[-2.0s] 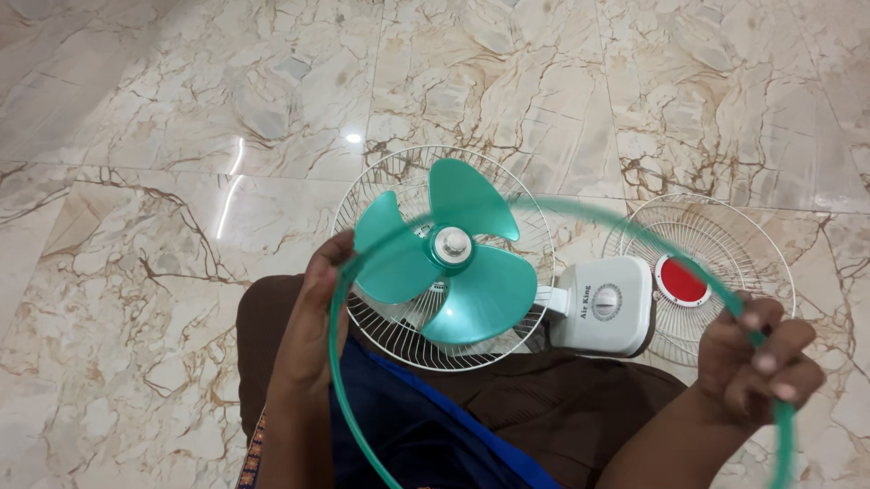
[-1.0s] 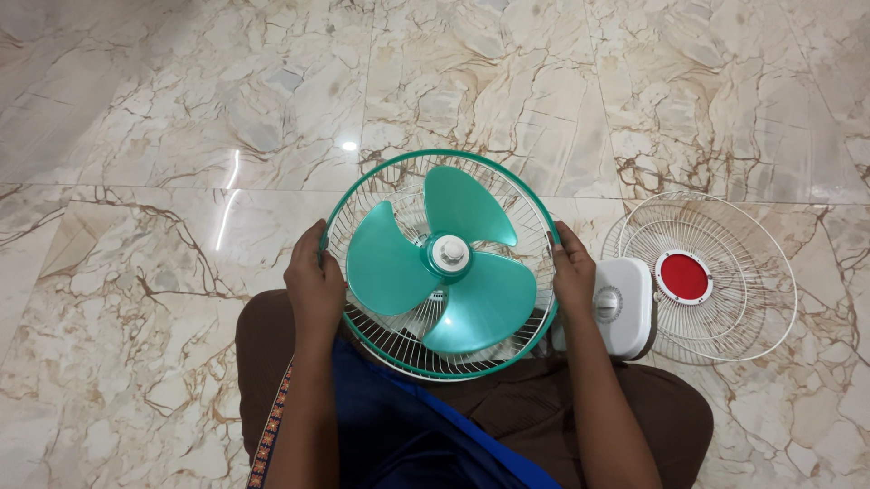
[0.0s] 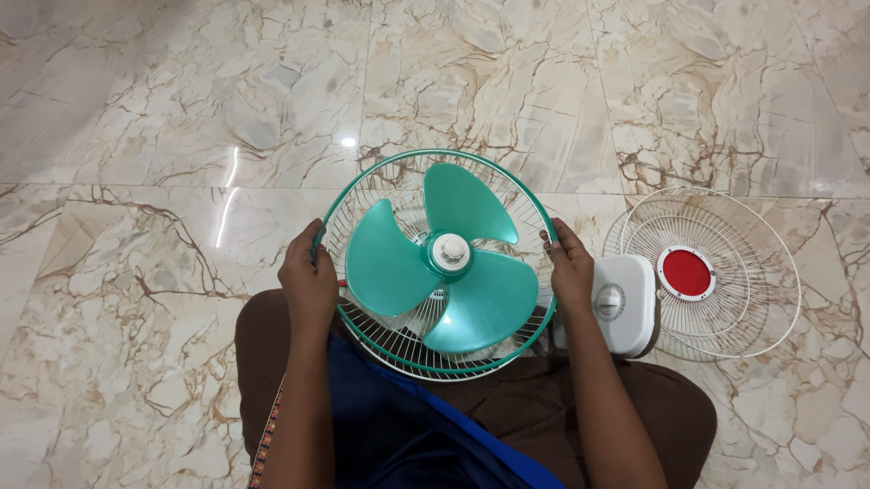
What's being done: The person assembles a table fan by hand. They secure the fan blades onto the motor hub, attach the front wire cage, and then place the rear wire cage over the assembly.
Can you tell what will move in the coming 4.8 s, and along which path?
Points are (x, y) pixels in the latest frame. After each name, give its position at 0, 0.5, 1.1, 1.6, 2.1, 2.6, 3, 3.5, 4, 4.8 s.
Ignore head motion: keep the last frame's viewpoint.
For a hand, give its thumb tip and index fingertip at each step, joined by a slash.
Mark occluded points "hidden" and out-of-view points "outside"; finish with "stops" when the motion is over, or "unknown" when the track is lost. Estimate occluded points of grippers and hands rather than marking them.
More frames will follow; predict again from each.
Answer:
left hand: (320, 245)/(317, 220) (319, 245)/(317, 220) (320, 243)/(317, 219) (321, 248)/(316, 223) (324, 251)/(318, 223) (326, 250)/(320, 224) (325, 249)/(319, 224) (326, 250)/(317, 226) (331, 248)/(317, 221) (367, 324)/(342, 293)

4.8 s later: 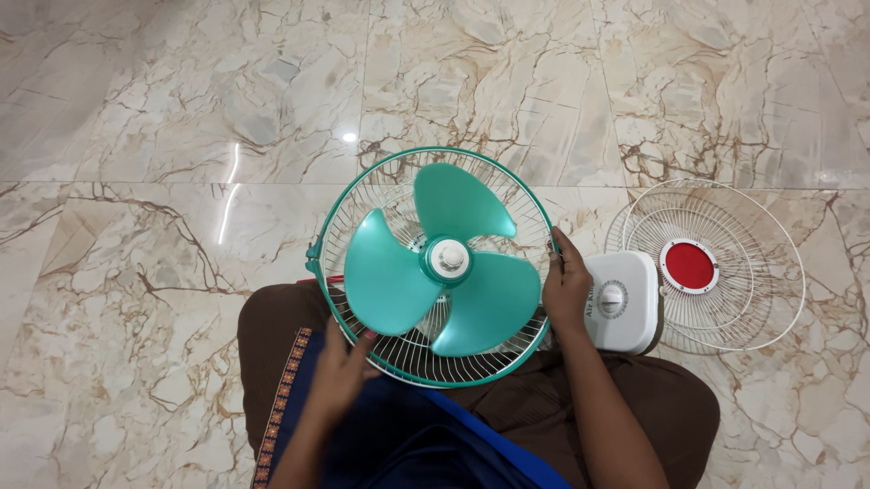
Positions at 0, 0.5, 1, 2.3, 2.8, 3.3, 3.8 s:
left hand: (369, 334)/(344, 302) (365, 328)/(350, 290) (361, 328)/(342, 285) (414, 388)/(406, 359) (408, 377)/(415, 371) stops
right hand: (553, 255)/(556, 229) (557, 261)/(558, 237) (556, 272)/(555, 245) (465, 387)/(458, 379) (467, 385)/(460, 382) (465, 388)/(460, 381) (456, 390)/(461, 383)

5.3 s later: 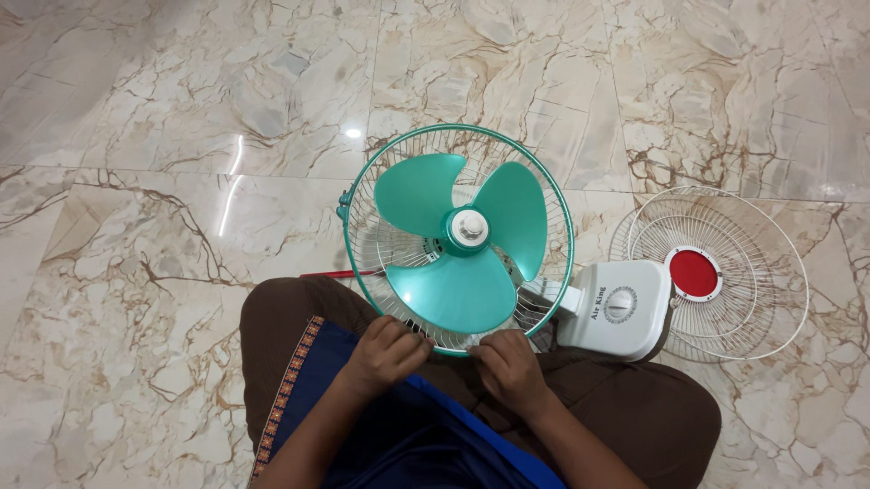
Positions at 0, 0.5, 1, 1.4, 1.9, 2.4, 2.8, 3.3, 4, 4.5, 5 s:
left hand: (423, 342)/(423, 343) (407, 314)/(356, 277) (400, 326)/(385, 286) (403, 328)/(386, 286) (402, 329)/(379, 285) (401, 317)/(386, 282) (377, 291)/(368, 287) (376, 296)/(375, 288) (379, 303)/(374, 292) (431, 341)/(411, 316) (426, 339)/(413, 314)
right hand: (479, 361)/(474, 350) (479, 358)/(473, 348) (478, 361)/(473, 350) (453, 360)/(453, 349) (451, 357)/(444, 347) (453, 358)/(443, 343) (445, 353)/(438, 343) (429, 351)/(421, 337) (430, 354)/(425, 346) (438, 363)/(436, 349) (465, 361)/(458, 350)

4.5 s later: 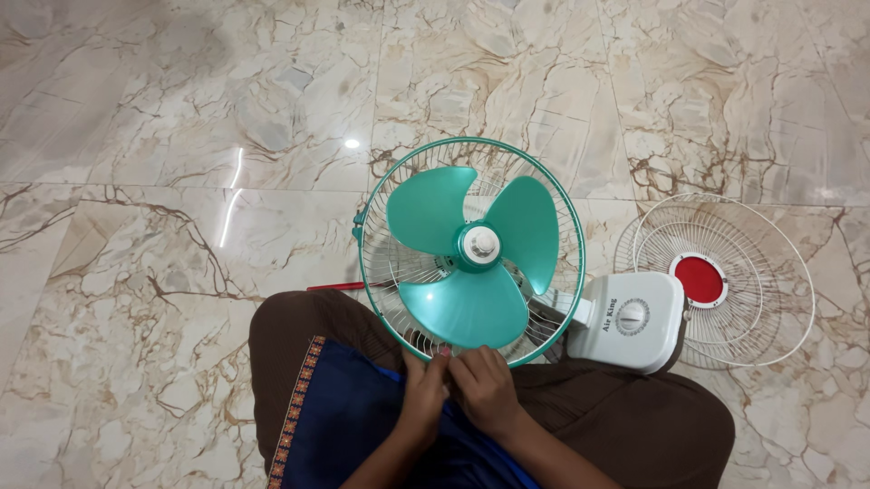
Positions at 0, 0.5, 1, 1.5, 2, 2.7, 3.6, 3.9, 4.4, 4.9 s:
left hand: (443, 352)/(421, 327) (439, 350)/(424, 325) (442, 347)/(424, 323) (442, 347)/(424, 321) (444, 346)/(423, 320) (441, 346)/(417, 321) (440, 359)/(407, 332) stops
right hand: (452, 374)/(450, 360) (479, 373)/(472, 361) (483, 368)/(482, 365) (483, 373)/(477, 361) (493, 374)/(480, 361) (523, 334)/(531, 320) (577, 250)/(577, 254) (576, 255)/(582, 257) (553, 298)/(564, 283) (551, 310)/(566, 291)

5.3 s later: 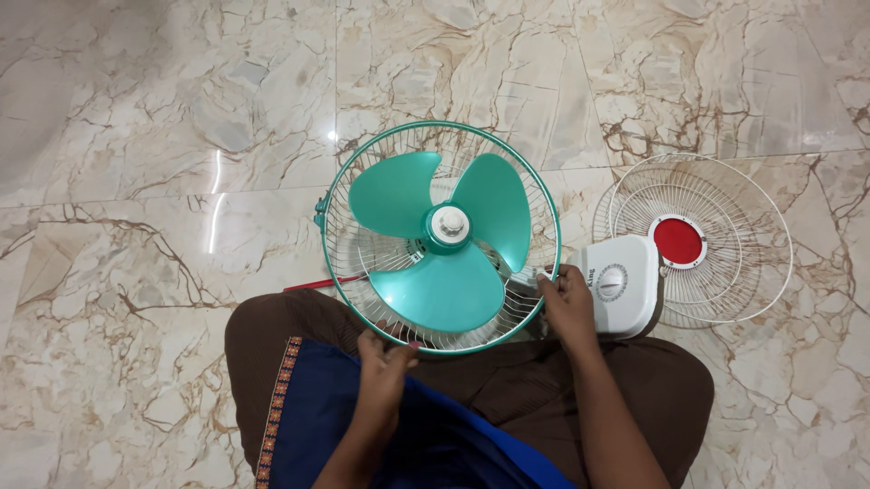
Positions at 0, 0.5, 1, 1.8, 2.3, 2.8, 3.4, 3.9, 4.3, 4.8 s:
left hand: (412, 344)/(380, 321) (418, 226)/(401, 193) (423, 132)/(410, 130) (422, 122)/(412, 124) (531, 191)/(525, 156) (543, 227)/(536, 173) (544, 231)/(539, 176) (541, 264)/(553, 226) (542, 267)/(548, 243) (537, 269)/(544, 239)
right hand: (539, 276)/(547, 270) (538, 184)/(536, 190) (506, 163)/(520, 175) (524, 167)/(534, 175) (550, 207)/(546, 204) (558, 196)/(550, 202) (558, 215)/(554, 208) (556, 254)/(554, 242) (557, 260)/(557, 249) (549, 286)/(551, 266)

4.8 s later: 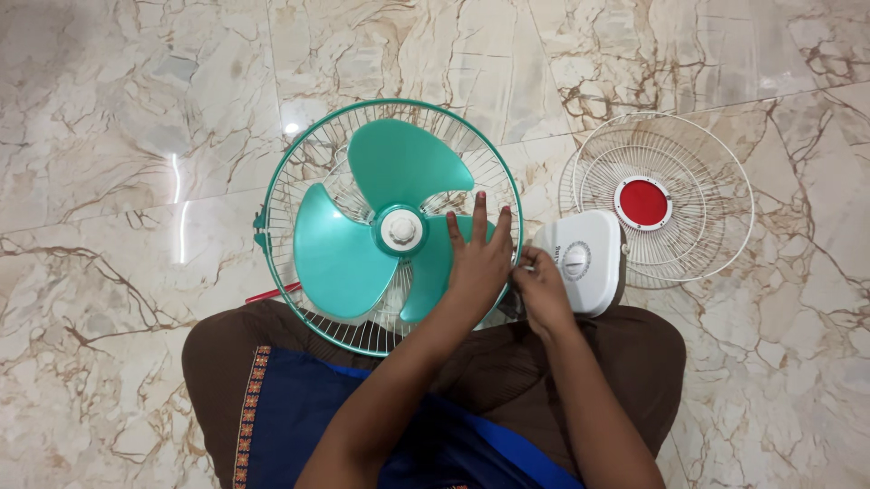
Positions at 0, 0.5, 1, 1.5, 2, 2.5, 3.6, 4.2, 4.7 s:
left hand: (500, 254)/(503, 222) (486, 303)/(497, 271) (490, 297)/(496, 266) (487, 298)/(490, 272) (465, 305)/(471, 266) (313, 300)/(312, 273) (315, 307)/(315, 273) (322, 313)/(308, 296) (322, 322)/(304, 305)
right hand: (514, 268)/(515, 248) (498, 297)/(498, 288) (496, 296)/(503, 288) (498, 298)/(505, 289) (501, 281)/(503, 278) (509, 272)/(504, 259) (503, 280)/(493, 266) (505, 261)/(511, 252) (510, 253)/(508, 249)

